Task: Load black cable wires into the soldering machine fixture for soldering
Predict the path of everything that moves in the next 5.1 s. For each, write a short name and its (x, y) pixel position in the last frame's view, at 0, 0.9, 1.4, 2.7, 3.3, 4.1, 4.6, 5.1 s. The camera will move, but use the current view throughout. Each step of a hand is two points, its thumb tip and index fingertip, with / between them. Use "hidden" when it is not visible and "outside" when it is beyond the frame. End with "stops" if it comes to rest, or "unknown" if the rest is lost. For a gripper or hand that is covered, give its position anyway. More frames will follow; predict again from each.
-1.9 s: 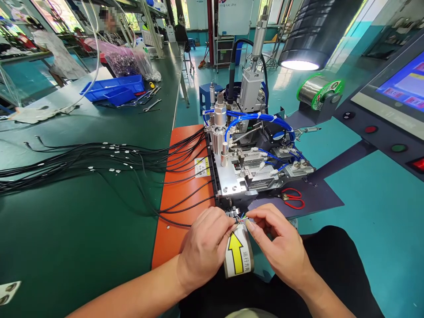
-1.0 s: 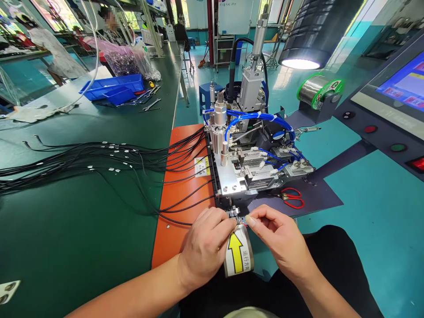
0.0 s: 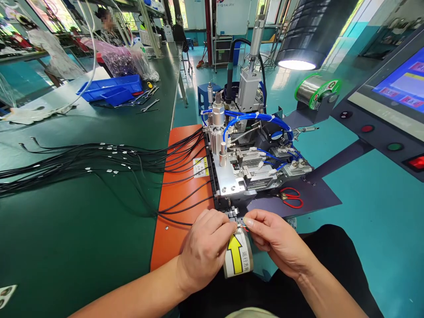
left hand: (231, 231)/(239, 231) (231, 231)/(240, 223) (224, 223)/(235, 217) (223, 221)/(233, 214) (225, 220)/(233, 214) (225, 222)/(233, 216) stops
right hand: (245, 218)/(247, 228) (246, 215)/(245, 222) (241, 206)/(240, 213) (241, 206)/(238, 212) (241, 206)/(239, 215) (241, 214)/(241, 222) (245, 212)/(242, 216) (247, 213)/(236, 209)

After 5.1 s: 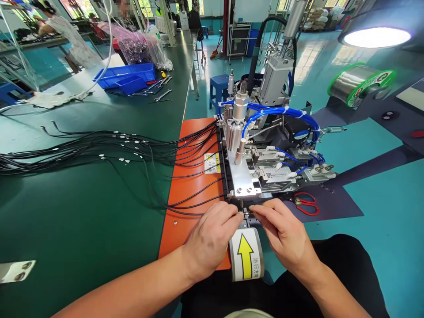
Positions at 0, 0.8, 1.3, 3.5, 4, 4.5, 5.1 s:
bundle of black cables with metal connectors: (136, 141) (136, 141) (136, 141) (118, 142) (111, 138) (36, 155) (57, 154)
left hand: (240, 226)/(245, 218) (237, 224)/(245, 219) (224, 219)/(232, 219) (221, 116)/(218, 113) (176, 54)/(181, 63) (42, 117)/(99, 129) (67, 169)/(98, 162)
right hand: (261, 217)/(249, 211) (254, 210)/(253, 219) (251, 209)/(257, 222) unknown

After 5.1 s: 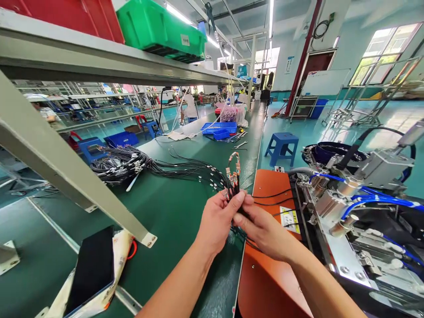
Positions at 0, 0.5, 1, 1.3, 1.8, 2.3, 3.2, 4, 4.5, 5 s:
bundle of black cables with metal connectors: (209, 175) (223, 172) (227, 172) (226, 173) (227, 174) (227, 172) (224, 174) stops
left hand: (245, 194)/(246, 191) (261, 217)/(267, 222) (261, 219)/(262, 227) (258, 217)/(260, 225) (258, 215)/(262, 212) (261, 216)/(265, 216) (260, 215)/(256, 222) (256, 212)/(255, 215) (256, 212)/(255, 215) (259, 213)/(259, 218)
right hand: (239, 212)/(233, 212) (255, 204)/(253, 202) (261, 200)/(258, 199) (256, 203)/(255, 205) (256, 201)/(255, 207) (260, 199)/(258, 209) (252, 209)/(249, 209) (255, 201)/(254, 205) (255, 200)/(253, 205) (254, 204)/(253, 206)

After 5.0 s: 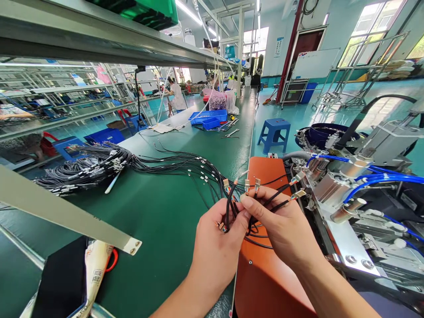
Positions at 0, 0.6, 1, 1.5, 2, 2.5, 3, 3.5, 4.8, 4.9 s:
left hand: (252, 208)/(252, 214) (259, 212)/(264, 201) (258, 212)/(264, 205) (261, 213)/(270, 211) (259, 217)/(253, 227) (273, 243)/(260, 253) (247, 246)/(253, 249) (250, 229)/(250, 235) (230, 190)/(230, 206) (230, 190)/(230, 206)
right hand: (244, 199)/(244, 200) (241, 203)/(238, 206) (242, 201)/(240, 210) (241, 205)/(240, 208) (251, 193)/(249, 204) (246, 212)/(240, 221) (249, 197)/(259, 215) (250, 195)/(256, 213) (237, 212)/(234, 224) (239, 211)/(241, 226)

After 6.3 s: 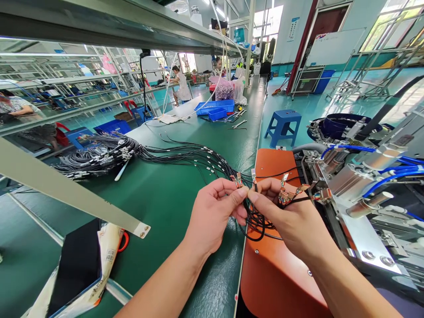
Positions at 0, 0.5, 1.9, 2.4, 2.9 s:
bundle of black cables with metal connectors: (211, 159) (205, 161) (263, 114) (229, 136) (235, 130)
left hand: (252, 188)/(242, 193) (250, 188)/(242, 195) (280, 106)/(274, 109) (272, 129)/(267, 126) (255, 134)/(251, 131)
right hand: (249, 192)/(250, 203) (248, 194)/(249, 202) (257, 202)/(249, 189) unknown

